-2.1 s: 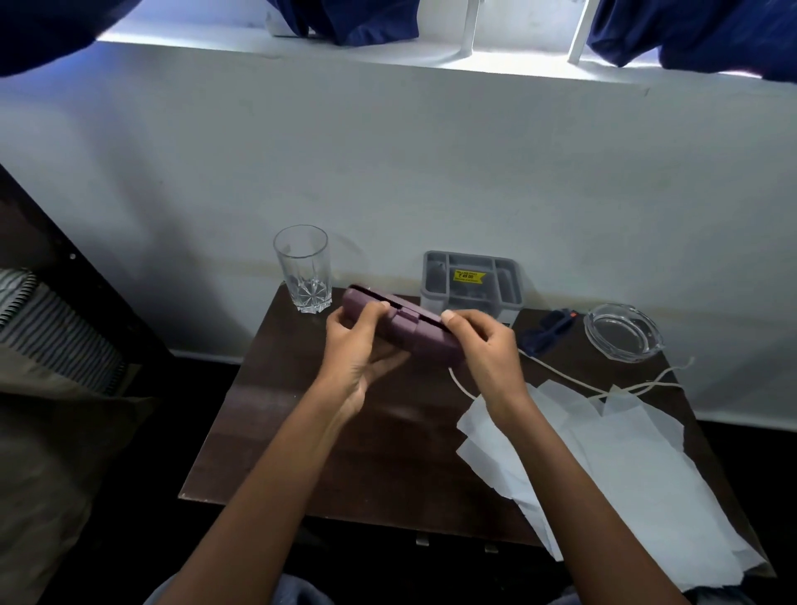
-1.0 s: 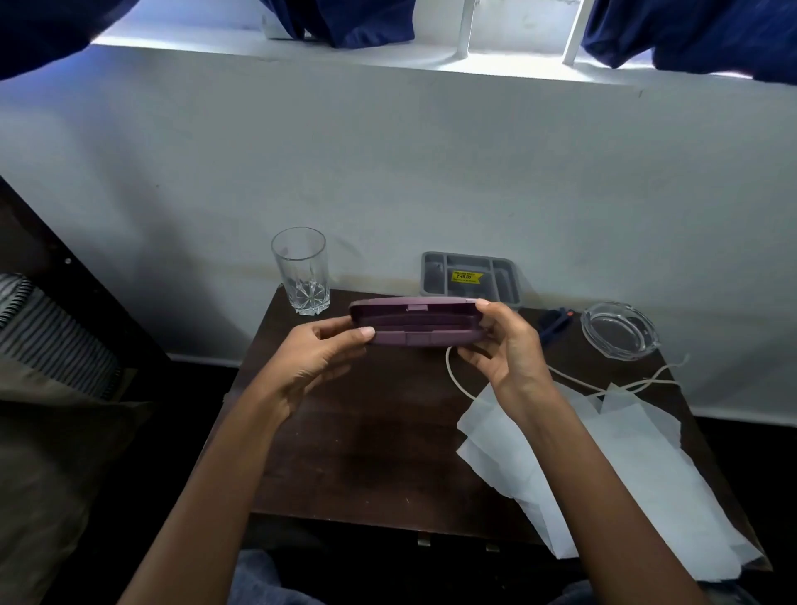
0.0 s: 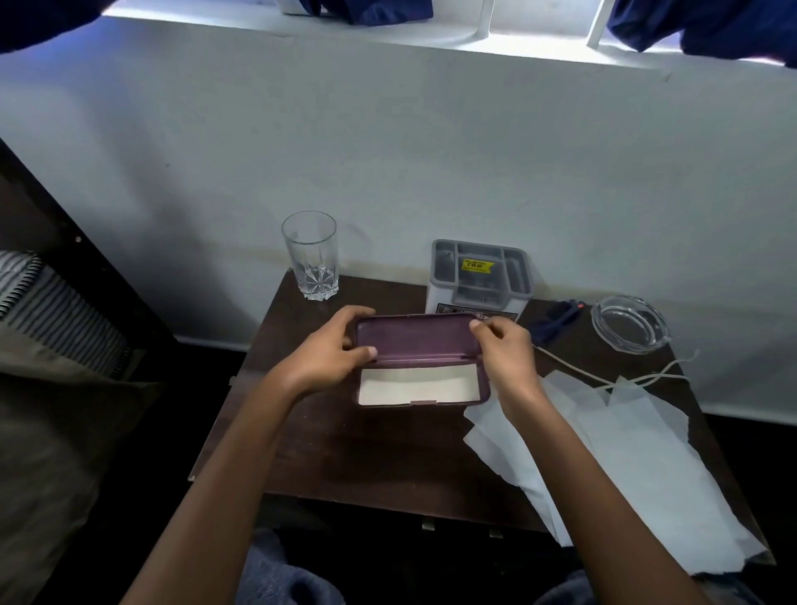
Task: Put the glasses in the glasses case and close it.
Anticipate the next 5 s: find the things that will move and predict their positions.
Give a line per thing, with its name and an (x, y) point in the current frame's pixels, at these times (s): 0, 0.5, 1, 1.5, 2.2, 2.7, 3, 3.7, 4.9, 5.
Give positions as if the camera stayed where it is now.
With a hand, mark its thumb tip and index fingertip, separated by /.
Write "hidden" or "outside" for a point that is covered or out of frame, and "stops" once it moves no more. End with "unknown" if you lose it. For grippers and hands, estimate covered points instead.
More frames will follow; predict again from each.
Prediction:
purple glasses case: (418, 359) (397, 411) (400, 417) (400, 417) (400, 417) (400, 417) (400, 417) (400, 417) (400, 417) (401, 409)
blue sunglasses: (555, 322) (555, 322) (555, 322) (546, 315) (490, 295) (433, 319) (418, 292) (412, 392) (402, 427) (402, 427)
left hand: (375, 354)/(374, 314) (336, 379)/(349, 371) (350, 367)/(340, 348) (363, 314)/(369, 300) (402, 336)/(443, 352) (396, 336)/(426, 342) (392, 334)/(393, 315) (380, 396)/(378, 380) (373, 425)/(356, 404) (371, 391)/(348, 389)
right hand: (472, 318)/(463, 337) (447, 364)/(448, 383) (502, 359)/(489, 347) (539, 338)/(546, 321) (455, 340)/(475, 313) (413, 383)/(423, 332) (430, 358)/(423, 323) (450, 375)/(447, 371) (441, 397)/(448, 394) (455, 397)/(458, 395)

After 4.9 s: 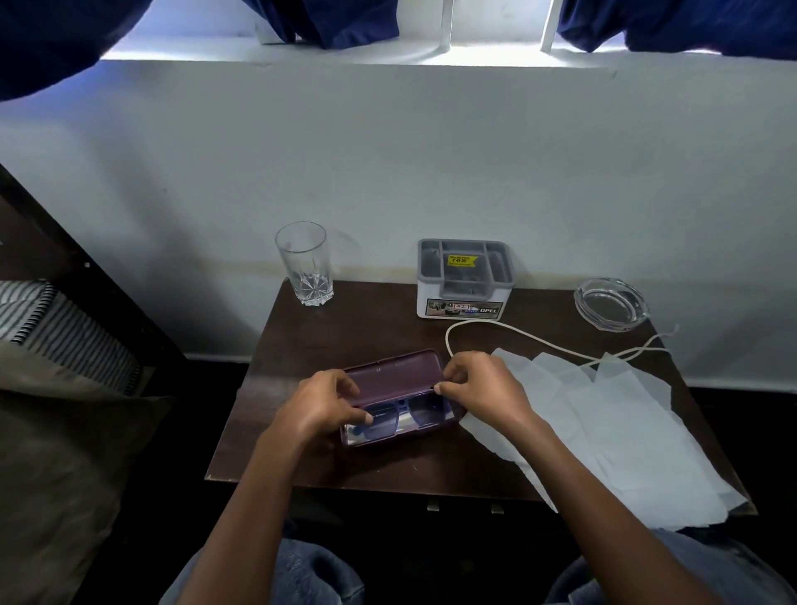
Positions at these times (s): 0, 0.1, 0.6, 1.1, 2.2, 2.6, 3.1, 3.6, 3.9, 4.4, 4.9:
purple glasses case: (396, 397) (397, 397) (397, 384) (404, 329) (417, 330) (416, 327) (415, 329) (412, 320) (425, 317) (458, 332) (457, 332)
blue sunglasses: (401, 415) (401, 415) (399, 402) (409, 347) hidden hidden hidden hidden hidden hidden hidden
white data cable: (486, 322) (486, 322) (486, 322) (486, 322) (486, 322) (486, 322) (486, 322) (486, 322) (493, 328) (494, 375) (484, 369)
pile of white tissues: (604, 435) (604, 435) (604, 435) (604, 435) (604, 435) (604, 435) (604, 435) (604, 435) (598, 435) (623, 464) (622, 460)
left hand: (373, 415)/(356, 397) (369, 384)/(348, 384) (344, 351)/(342, 361) (331, 312)/(348, 305) (370, 321)/(363, 298) (370, 324)/(364, 311) (368, 325)/(369, 323) (375, 325)/(371, 330) (394, 320)/(387, 323) (426, 330)/(409, 329) (418, 342)/(406, 325)
right hand: (435, 384)/(442, 381) (448, 383)/(451, 382) (456, 396)/(452, 394) (471, 341)/(462, 340) (468, 329)/(469, 313) (467, 335)/(465, 313) (467, 330)/(467, 321) (482, 357)/(508, 326) (481, 378)/(487, 341) (494, 390)/(493, 357) (506, 363)/(509, 354)

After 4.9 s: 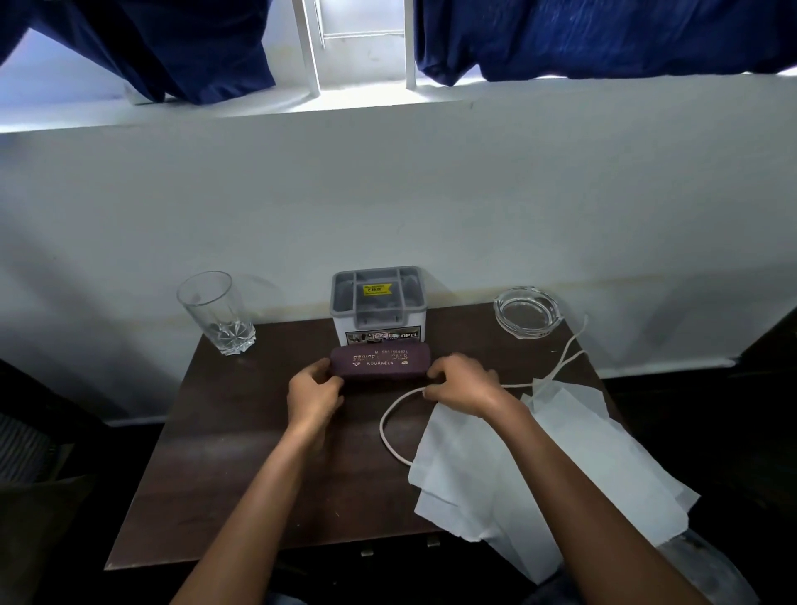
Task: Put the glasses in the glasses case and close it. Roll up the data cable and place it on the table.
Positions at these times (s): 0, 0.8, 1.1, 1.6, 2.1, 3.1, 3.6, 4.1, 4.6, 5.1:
white data cable: (403, 397) (403, 397) (402, 398) (403, 319) (403, 324) hidden outside (492, 313) outside outside
left hand: (339, 379)/(328, 361) (345, 377)/(327, 354) (391, 418)/(371, 416) (374, 339)/(364, 342) (380, 350)/(376, 359) (567, 244)/(518, 192) (228, 501)/(251, 522) outside/(22, 541) outside outside
right hand: (424, 388)/(431, 377) (421, 375)/(422, 343) (463, 424)/(466, 423) (485, 465)/(486, 451) (548, 399)/(537, 392) unknown

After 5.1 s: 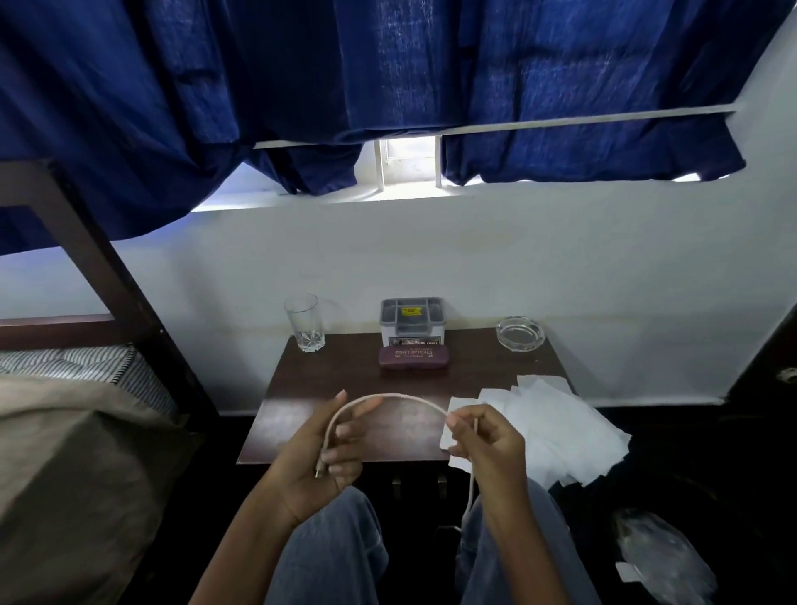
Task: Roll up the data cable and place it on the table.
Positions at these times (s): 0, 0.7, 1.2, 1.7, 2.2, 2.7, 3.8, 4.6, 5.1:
white data cable: (423, 400) (374, 451) (384, 452) (374, 467) (323, 378) (365, 443) (325, 393) (390, 467) (306, 376)
left hand: (354, 399)/(383, 401) (352, 387)/(355, 370) (378, 449)/(399, 466) (354, 418)/(355, 438) (277, 373)/(277, 357) (354, 382)/(355, 410) (289, 349)/(299, 363) (390, 417)/(380, 454) (275, 344)/(284, 362)
right hand: (447, 419)/(449, 422) (385, 471)/(384, 467) (404, 440)/(404, 435) (387, 446)/(391, 456) (407, 439)/(397, 434) (379, 448)/(365, 436) (391, 463)/(388, 455) (405, 425)/(411, 442) (408, 452)/(406, 449)

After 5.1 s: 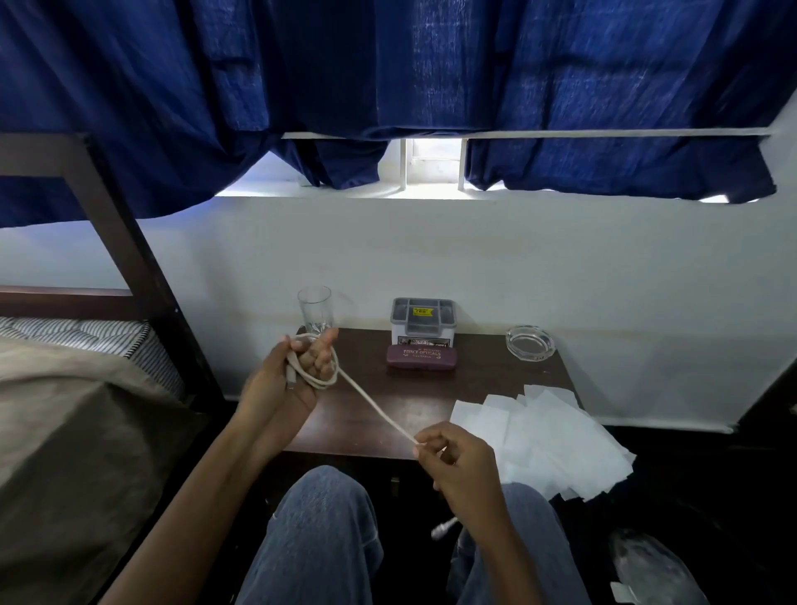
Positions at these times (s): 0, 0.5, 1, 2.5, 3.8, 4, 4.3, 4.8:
white data cable: (319, 364) (388, 437) (402, 455) (376, 401) (359, 379) (378, 390) (405, 408) (392, 407)
left hand: (290, 330)/(299, 349) (398, 412)/(397, 453) (411, 411)/(395, 437) (360, 373)/(369, 370) (334, 360)/(353, 361) (357, 366)/(377, 368) (387, 389)/(411, 390) (373, 387)/(395, 392)
right hand: (414, 449)/(412, 446) (398, 427)/(392, 425) (420, 418)/(406, 411) (419, 465)/(418, 462) (425, 446)/(429, 455) (406, 429)/(419, 436) (413, 420)/(428, 439) (424, 435)/(426, 417)

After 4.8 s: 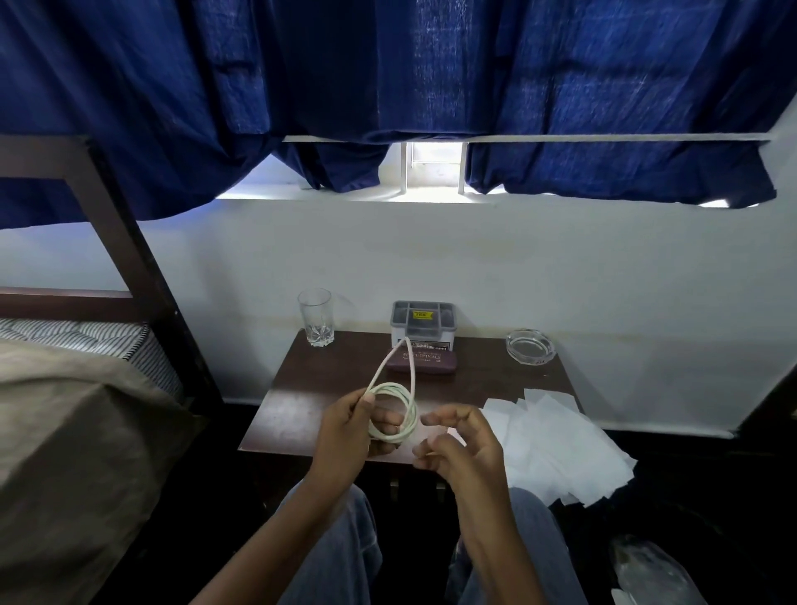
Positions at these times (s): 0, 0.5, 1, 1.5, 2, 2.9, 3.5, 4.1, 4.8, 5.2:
white data cable: (391, 410) (382, 387) (341, 359) (349, 377) (392, 403) (388, 402) (416, 424) (406, 409) (411, 381) (386, 367)
left hand: (372, 390)/(394, 396) (371, 370)/(396, 373) (321, 341)/(344, 338) (326, 355)/(346, 350) (372, 382)/(394, 373) (366, 377)/(392, 381) (401, 394)/(418, 392) (392, 386)/(415, 397) (394, 368)/(417, 350) (375, 372)/(376, 341)
right hand: (423, 440)/(426, 421) (426, 452)/(418, 445) (457, 439)/(453, 423) (438, 434)/(440, 443) (423, 413)/(436, 403) (422, 447)/(419, 438) (440, 432)/(439, 445) (436, 444)/(431, 402) (419, 452)/(409, 458) (416, 439)/(419, 443)

